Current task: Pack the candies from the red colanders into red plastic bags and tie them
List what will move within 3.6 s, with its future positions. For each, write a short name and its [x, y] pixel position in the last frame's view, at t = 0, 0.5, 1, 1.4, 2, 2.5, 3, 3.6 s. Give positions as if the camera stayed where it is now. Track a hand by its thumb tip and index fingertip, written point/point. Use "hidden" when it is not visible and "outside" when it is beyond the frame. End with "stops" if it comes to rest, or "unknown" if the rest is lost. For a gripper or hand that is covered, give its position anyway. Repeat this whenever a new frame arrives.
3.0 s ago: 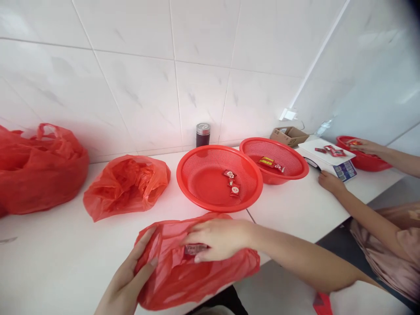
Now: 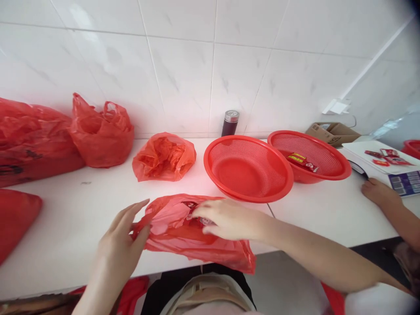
red plastic bag: [190, 232] hidden hidden [172, 256] [173, 237] [183, 240] [188, 234] [188, 224]
left hand: [148, 222]/[149, 204] [98, 187]/[106, 188] unknown
right hand: [206, 232]/[196, 222] [276, 176]/[254, 180] [216, 173]/[190, 198] [195, 176]/[187, 167] [189, 178]/[179, 178] [207, 205]/[211, 216] [214, 205]/[212, 209] [213, 200]/[213, 204]

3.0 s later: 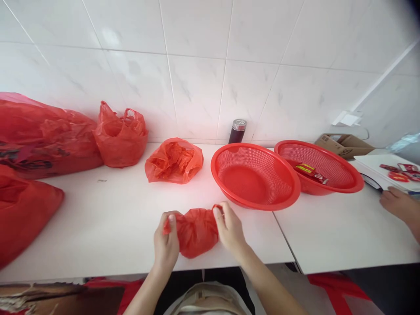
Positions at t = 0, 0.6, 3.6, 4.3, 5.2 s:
red plastic bag: [196, 232] [195, 226] [119, 174] stops
red plastic bag: hidden hidden hidden [167, 148] [167, 206]
red plastic colander: [318, 167] [318, 167] [255, 194] [266, 176] [266, 176]
left hand: [171, 215]/[179, 219] [180, 205]/[178, 212] [183, 189]/[189, 193] [165, 143]/[166, 153] [158, 208]/[157, 206]
right hand: [219, 209]/[217, 212] [218, 205]/[219, 209] [296, 222]/[298, 212] [235, 231]/[232, 234] [191, 197]/[191, 199]

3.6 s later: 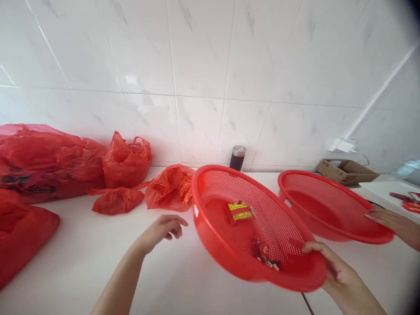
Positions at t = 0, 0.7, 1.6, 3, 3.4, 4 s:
red plastic bag: hidden [169, 175] [163, 239] [221, 310] [218, 286] [215, 256]
red plastic colander: [256, 227] [265, 208] stops
yellow and red candy packets: [240, 211] [240, 211] [240, 211] [265, 206] [263, 204] [220, 234]
left hand: [182, 219]/[187, 223] [167, 171]/[168, 180] [154, 240]/[153, 238] [178, 270]/[177, 245] unknown
right hand: [305, 265]/[305, 251] [236, 273]/[233, 277] [189, 229]/[189, 232] [269, 221]/[258, 198] [269, 215]/[257, 204] [218, 254]/[220, 230]

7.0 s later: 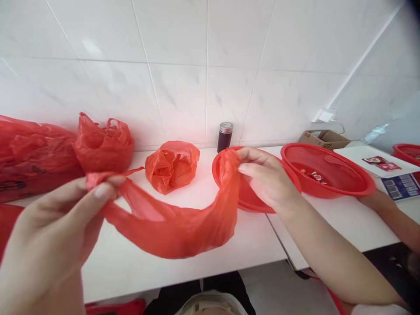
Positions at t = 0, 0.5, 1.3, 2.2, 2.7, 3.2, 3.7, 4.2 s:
red plastic bag: [177, 229] [169, 220] [161, 229] [172, 212] [161, 227] [182, 210] [171, 228] [184, 222]
right hand: [239, 165]/[235, 163] [224, 151]/[214, 143] [176, 182]/[168, 179] [183, 173]/[173, 170] [223, 180]/[226, 193] [195, 186]/[195, 191] [182, 200]/[182, 205] [198, 194]/[199, 198]

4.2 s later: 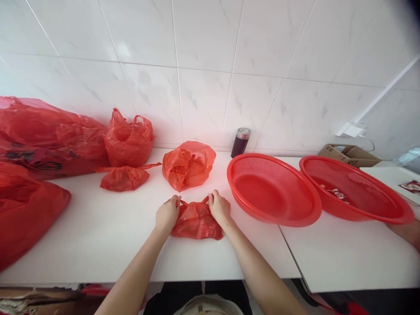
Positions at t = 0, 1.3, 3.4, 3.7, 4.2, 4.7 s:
red plastic bag: [196, 220] [187, 219] [121, 187] stops
red plastic bag: hidden hidden [177, 161] [177, 158] [180, 171] [183, 211]
red plastic colander: [354, 190] [354, 190] hidden [299, 198] [286, 189] [286, 189]
left hand: [179, 199]/[179, 207] [190, 206]/[188, 206] [186, 167]/[185, 164] [175, 147]/[175, 150] [171, 167]/[176, 171] unknown
right hand: [211, 195]/[211, 199] [221, 191]/[221, 191] unknown

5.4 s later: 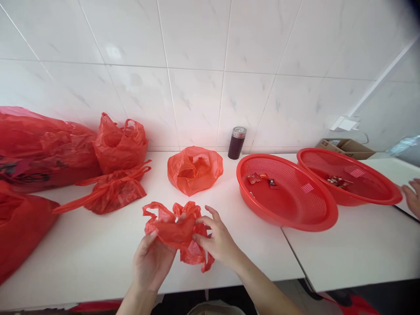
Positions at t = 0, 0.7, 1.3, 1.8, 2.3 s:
red plastic bag: [180, 232] [206, 240] [224, 240] hidden hidden
bunch of red wrapped candies: [260, 179] [260, 179] [260, 179] [253, 176] [263, 166]
left hand: [159, 226]/[163, 223] [193, 237]/[199, 236] [185, 240]/[195, 222] unknown
right hand: [197, 239]/[192, 227] [229, 228]/[206, 212] [283, 190]/[268, 180] [253, 177]/[254, 174] [260, 170]/[258, 168]

